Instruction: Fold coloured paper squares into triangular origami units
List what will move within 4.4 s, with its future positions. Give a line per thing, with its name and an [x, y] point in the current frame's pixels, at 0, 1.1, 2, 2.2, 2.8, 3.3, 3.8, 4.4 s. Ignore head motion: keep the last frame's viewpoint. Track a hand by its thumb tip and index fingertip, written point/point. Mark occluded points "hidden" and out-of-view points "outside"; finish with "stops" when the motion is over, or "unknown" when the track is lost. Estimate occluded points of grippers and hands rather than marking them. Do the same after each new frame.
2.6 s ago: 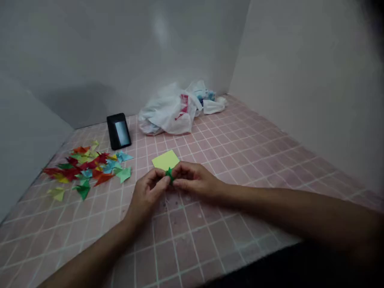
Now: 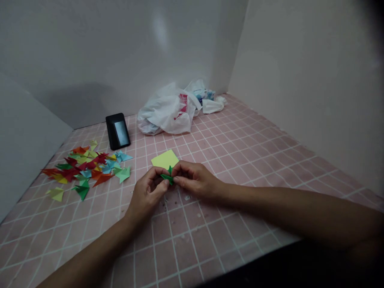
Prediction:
green folded origami paper: [169, 177] [171, 180] [171, 176] [171, 180] [171, 177] [177, 185] [172, 179] [171, 178]
left hand: [170, 180]/[170, 176] [166, 184]/[173, 186] [166, 184]/[173, 177] [166, 183]/[172, 176] [172, 182]/[173, 187] [181, 187]/[176, 195] [174, 177]/[173, 186] [168, 172]/[173, 181]
right hand: [175, 181]/[175, 181] [178, 182]/[176, 187] [179, 181]/[176, 186] [179, 183]/[176, 187] [175, 180]/[178, 182] [173, 176]/[184, 181] [172, 176]/[179, 180] [172, 176]/[178, 180]

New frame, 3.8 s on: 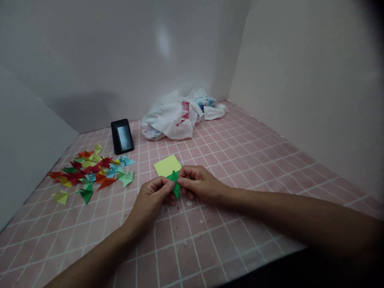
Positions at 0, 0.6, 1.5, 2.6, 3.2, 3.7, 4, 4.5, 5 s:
green folded origami paper: [175, 184] [174, 183] [172, 179] [177, 187] [179, 192] [179, 194] [177, 195] [177, 183] [177, 182]
left hand: [177, 182]/[176, 191] [171, 177]/[176, 186] [172, 184]/[171, 183] [175, 180]/[175, 187] [177, 184]/[173, 192] [177, 183]/[174, 192] [176, 183]/[172, 191] [176, 179]/[177, 188] [176, 181]/[174, 188]
right hand: [175, 181]/[182, 185] [175, 181]/[180, 185] [176, 182]/[176, 182] [175, 183]/[180, 181] [176, 180]/[181, 186] [174, 183]/[180, 187] [173, 189]/[181, 191] [176, 178]/[183, 182] [175, 180]/[181, 184]

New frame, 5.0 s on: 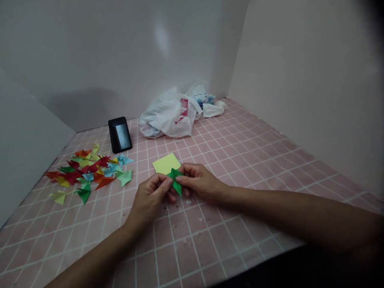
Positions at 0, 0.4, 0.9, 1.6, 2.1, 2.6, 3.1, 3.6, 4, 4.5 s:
green folded origami paper: [176, 181] [176, 178] [176, 178] [177, 180] [176, 180] [178, 177] [177, 177] [173, 177] [175, 188] [176, 191]
left hand: [174, 179]/[173, 186] [178, 182]/[175, 186] [181, 185]/[177, 193] [180, 187]/[174, 194] [182, 185]/[178, 197] [179, 183]/[178, 195] [181, 186]/[174, 197] [172, 183]/[170, 183] [166, 186]/[169, 185] [169, 190]/[170, 193]
right hand: [174, 179]/[180, 182] [175, 177]/[181, 180] [176, 178]/[184, 181] [177, 175]/[184, 179] [176, 176]/[183, 182] [179, 167]/[185, 174] [177, 170]/[184, 176] [176, 180]/[178, 179] [182, 182]/[178, 188] [181, 184]/[177, 192]

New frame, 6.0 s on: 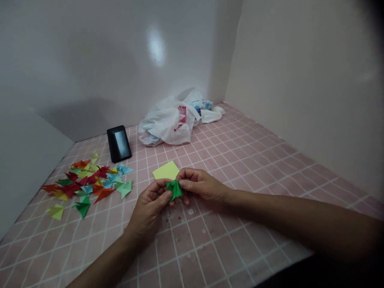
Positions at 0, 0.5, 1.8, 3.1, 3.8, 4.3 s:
left hand: [174, 191]/[173, 184] [172, 192]/[171, 181] [173, 196]/[173, 189] [171, 197]/[178, 200] [175, 196]/[175, 181] [176, 195]/[177, 190]
right hand: [178, 183]/[179, 186] [177, 182]/[179, 188] [179, 194]/[182, 195] [178, 192]/[183, 192] [185, 188]/[186, 184] [176, 191]/[179, 180]

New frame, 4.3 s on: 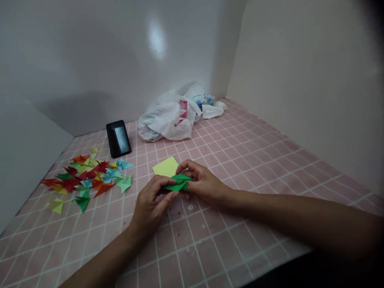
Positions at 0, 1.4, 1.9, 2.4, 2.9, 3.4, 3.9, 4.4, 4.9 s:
green folded origami paper: [179, 183] [175, 189] [176, 191] [179, 198] [180, 200] [182, 201] [180, 194] [178, 192] [177, 186]
left hand: [176, 191]/[177, 185] [169, 191]/[173, 186] [169, 191]/[172, 191] [172, 195]/[176, 189] [172, 192]/[170, 183] [173, 189]/[171, 179] [178, 189]/[178, 190] [173, 183]/[178, 187] [173, 184]/[173, 182]
right hand: [176, 186]/[179, 175] [182, 191]/[179, 187] [182, 192]/[177, 190] [177, 186]/[178, 189] [175, 193]/[179, 194] [175, 191]/[181, 191] [177, 186]/[182, 187] [177, 185]/[182, 186] [177, 179]/[181, 180]

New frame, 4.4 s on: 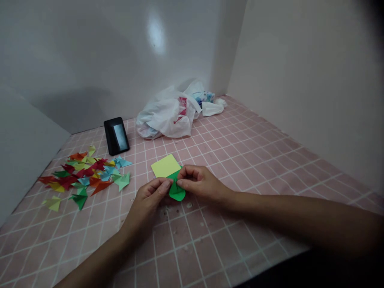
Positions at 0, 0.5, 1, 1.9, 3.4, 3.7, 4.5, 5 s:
green folded origami paper: [176, 190] [175, 184] [164, 184] [158, 179] [161, 181] [161, 182] [154, 180] [156, 182]
left hand: [172, 181]/[176, 185] [172, 182]/[172, 180] [162, 178]/[159, 181] [158, 170]/[160, 175] [161, 175]/[162, 179] [161, 176]/[162, 180] [150, 173]/[149, 178] [149, 176]/[150, 178]
right hand: [175, 183]/[181, 184] [176, 177]/[180, 178] [165, 179]/[169, 181] [158, 174]/[162, 175] [157, 175]/[162, 176] [156, 174]/[162, 174] [156, 168]/[164, 176] [151, 176]/[163, 184]

